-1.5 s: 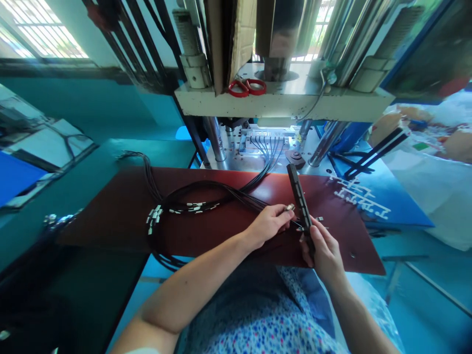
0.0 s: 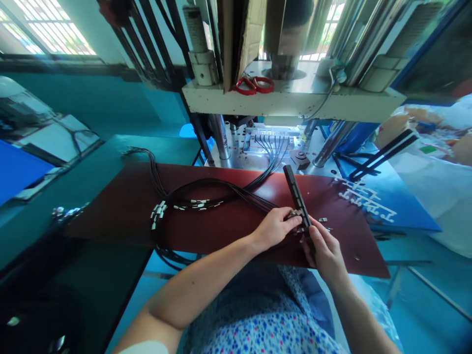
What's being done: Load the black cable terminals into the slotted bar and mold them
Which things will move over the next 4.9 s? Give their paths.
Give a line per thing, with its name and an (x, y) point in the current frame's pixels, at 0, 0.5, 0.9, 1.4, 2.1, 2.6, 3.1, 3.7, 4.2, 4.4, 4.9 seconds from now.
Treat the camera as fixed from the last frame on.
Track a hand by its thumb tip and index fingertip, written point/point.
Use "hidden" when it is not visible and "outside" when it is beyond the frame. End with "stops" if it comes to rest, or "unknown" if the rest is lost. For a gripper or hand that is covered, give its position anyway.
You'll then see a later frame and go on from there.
left hand: (302, 216)/(298, 223) (296, 203)/(293, 216) (297, 210)/(290, 218) (296, 211)/(290, 220) (298, 210)/(294, 218) (278, 192)/(273, 197) (294, 205)/(288, 212) (278, 195)/(276, 199) (285, 199)/(280, 205) (285, 198)/(282, 204) (280, 189)/(275, 196)

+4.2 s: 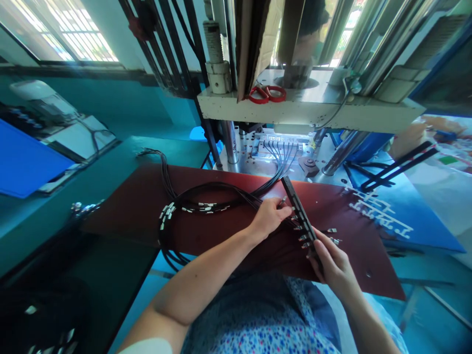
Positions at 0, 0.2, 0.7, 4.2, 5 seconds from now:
dark slotted metal bar: (303, 220) (302, 221) (306, 222) (305, 231) (305, 231)
black cable bundle with white labels: (192, 190) (192, 189) (192, 189) (185, 200) (185, 200)
left hand: (293, 208)/(288, 214) (293, 207)/(290, 213) (289, 197)/(283, 204) (297, 166)/(309, 172) (350, 234)/(347, 250)
right hand: (315, 240)/(306, 229) (311, 241)/(304, 227) (317, 240)/(309, 227) (312, 129)/(308, 137) (402, 203)/(399, 203)

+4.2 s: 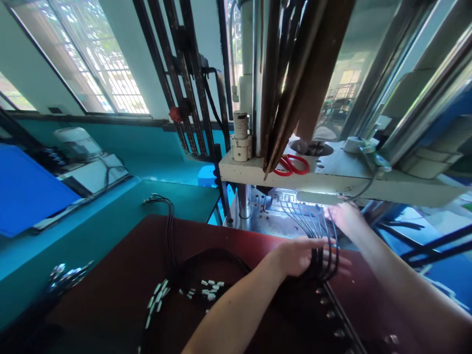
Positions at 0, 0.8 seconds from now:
black cable bundle with white labels: (214, 290) (227, 346)
left hand: (325, 240)/(341, 249) outside
right hand: (330, 189)/(325, 196) outside

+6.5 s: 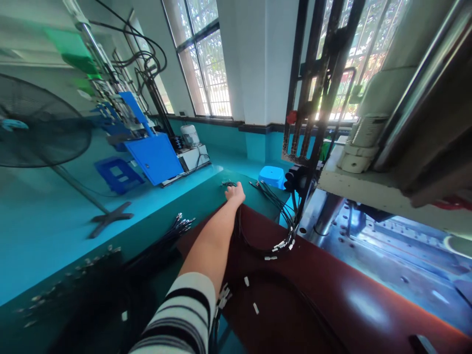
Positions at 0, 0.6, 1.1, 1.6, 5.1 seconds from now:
dark slotted metal bar: (423, 345) (423, 345) (423, 345) outside hidden
black cable bundle with white labels: (262, 275) (273, 280) (274, 294) (261, 284) (377, 339)
black cable bundle with white labels: (280, 246) (267, 250) stops
left hand: (242, 195)/(239, 186) (235, 201)/(233, 193) outside outside (437, 286)/(424, 288)
right hand: outside outside outside outside (445, 267)/(433, 258)

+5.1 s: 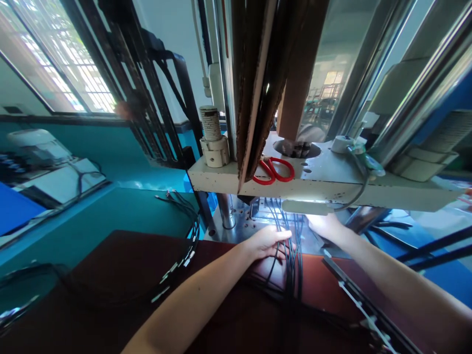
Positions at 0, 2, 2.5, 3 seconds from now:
left hand: (294, 232)/(291, 236) (293, 219)/(292, 208) stops

